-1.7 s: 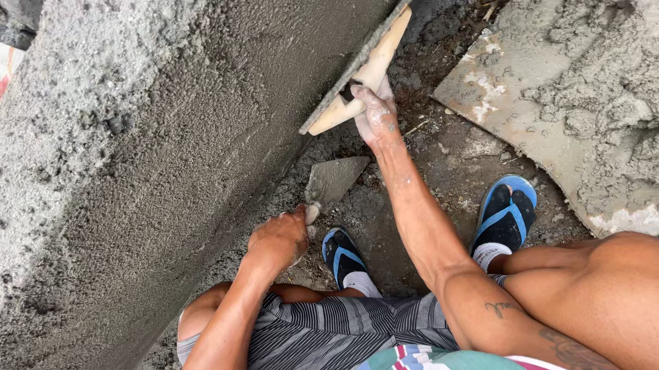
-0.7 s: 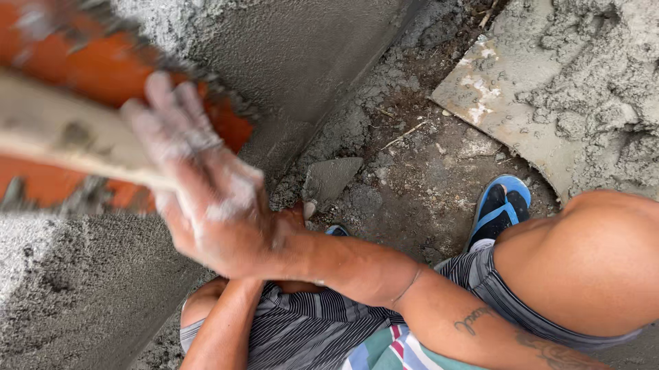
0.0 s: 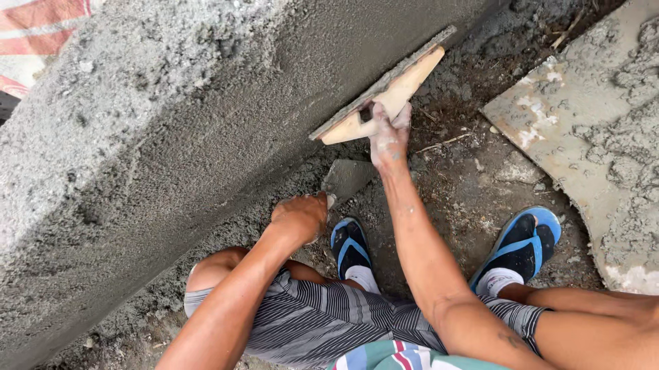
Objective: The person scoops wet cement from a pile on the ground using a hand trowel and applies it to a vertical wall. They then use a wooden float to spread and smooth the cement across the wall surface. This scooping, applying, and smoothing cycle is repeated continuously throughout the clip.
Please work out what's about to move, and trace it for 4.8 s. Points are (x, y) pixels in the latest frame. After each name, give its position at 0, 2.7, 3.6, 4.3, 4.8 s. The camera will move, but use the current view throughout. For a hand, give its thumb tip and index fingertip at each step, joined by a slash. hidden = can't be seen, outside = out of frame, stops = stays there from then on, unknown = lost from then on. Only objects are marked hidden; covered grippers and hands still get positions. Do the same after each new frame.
pointed metal hand trowel: (345, 182) (364, 170) (362, 175) (521, 64) (631, 56)
orange plastering float with wooden handle: (383, 87) (523, 68) hidden hidden outside
left hand: (312, 216)/(318, 197) (323, 200)/(327, 187) (324, 202)/(328, 187) (467, 112)/(470, 86) (575, 99)/(587, 76)
right hand: (379, 108)/(395, 92) (560, 53)/(544, 44) unknown

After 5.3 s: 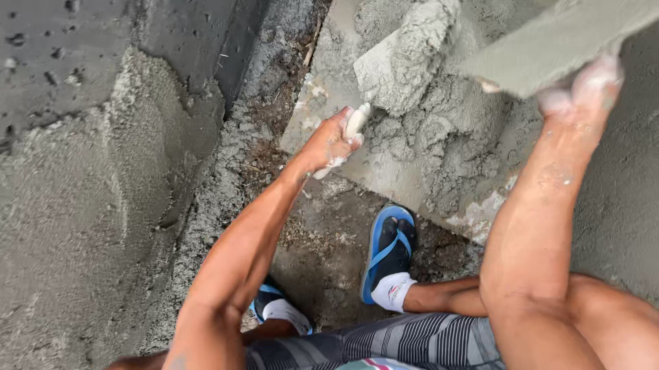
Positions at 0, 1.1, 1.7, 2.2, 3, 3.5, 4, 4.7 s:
pointed metal hand trowel: (379, 80) (188, 184) (181, 252) (174, 252) (182, 252) (189, 240) (180, 252) (182, 247)
orange plastering float with wooden handle: (561, 41) (347, 106) (254, 105) (238, 109) (151, 108) (53, 139) (251, 111) (130, 130)
left hand: (363, 142)/(362, 117) (181, 265)/(161, 240) (166, 340)/(152, 305) (146, 329)/(139, 301) (152, 329)/(143, 299) (158, 309)/(153, 284) (142, 324)/(145, 298) (141, 317)/(149, 287)
right hand: (623, 35)/(591, 24) (361, 114)/(327, 91) (257, 122)/(247, 97) (242, 127)/(248, 88) (159, 121)/(172, 83) (93, 146)/(104, 78) (251, 133)/(255, 112) (138, 133)/(154, 109)

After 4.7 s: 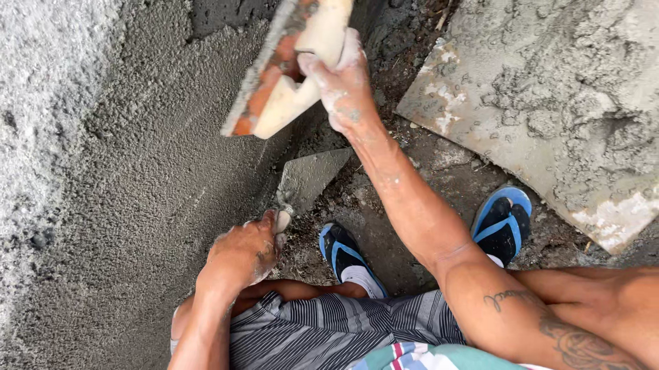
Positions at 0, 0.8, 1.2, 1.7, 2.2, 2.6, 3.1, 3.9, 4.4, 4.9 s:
pointed metal hand trowel: (304, 183) (437, 111) (509, 95) (537, 46) (525, 47) (369, 59) (353, 176) (361, 168) (346, 179) (349, 176)
orange plastering float with wooden handle: (293, 53) (618, 59) outside (586, 101) (541, 88) (487, 73) (316, 35) (46, 99) (331, 40) (127, 110)
left hand: (265, 239)/(269, 215) (394, 148)/(401, 126) (473, 130)/(479, 114) (469, 111)/(466, 81) (420, 134)/(464, 91) (351, 163)/(339, 122) (334, 227)/(327, 206) (334, 226)/(335, 211) (319, 231)/(322, 206) (326, 228)/(330, 210)
right hand: (301, 57)/(318, 35) outside outside (610, 103)/(574, 82) (549, 90)/(511, 64) (517, 84)/(474, 54) (332, 26)/outside (135, 125)/(127, 49) (339, 54)/(353, 24) (174, 157)/(191, 91)

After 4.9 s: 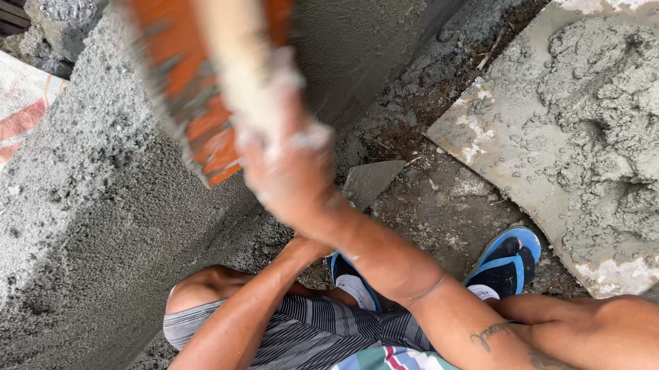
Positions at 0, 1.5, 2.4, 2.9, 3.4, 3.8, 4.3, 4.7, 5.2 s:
pointed metal hand trowel: (367, 184) (564, 106) (424, 108) (351, 172) (363, 181) (371, 178) (370, 180) (376, 174) (374, 182)
orange plastering float with wooden handle: (221, 62) (643, 189) (486, 114) (405, 86) (412, 69) (400, 31) (423, 15) (419, 80) (386, 60)
left hand: (334, 229)/(341, 213) (501, 136)/(513, 109) (385, 181)/(393, 149) (351, 238)/(337, 210) (360, 250)/(347, 218) (365, 246)/(353, 213) (371, 231)/(360, 203) (368, 236)/(357, 209) (363, 245)/(353, 216)
right hand: (242, 115)/(281, 58) (649, 197)/(628, 179) (476, 125)/(465, 104) (404, 96)/(411, 77) (420, 67)/(435, 44) (418, 24)/(427, 9) (441, 40)/outside (417, 88)/(427, 74) (399, 58)/(413, 42)

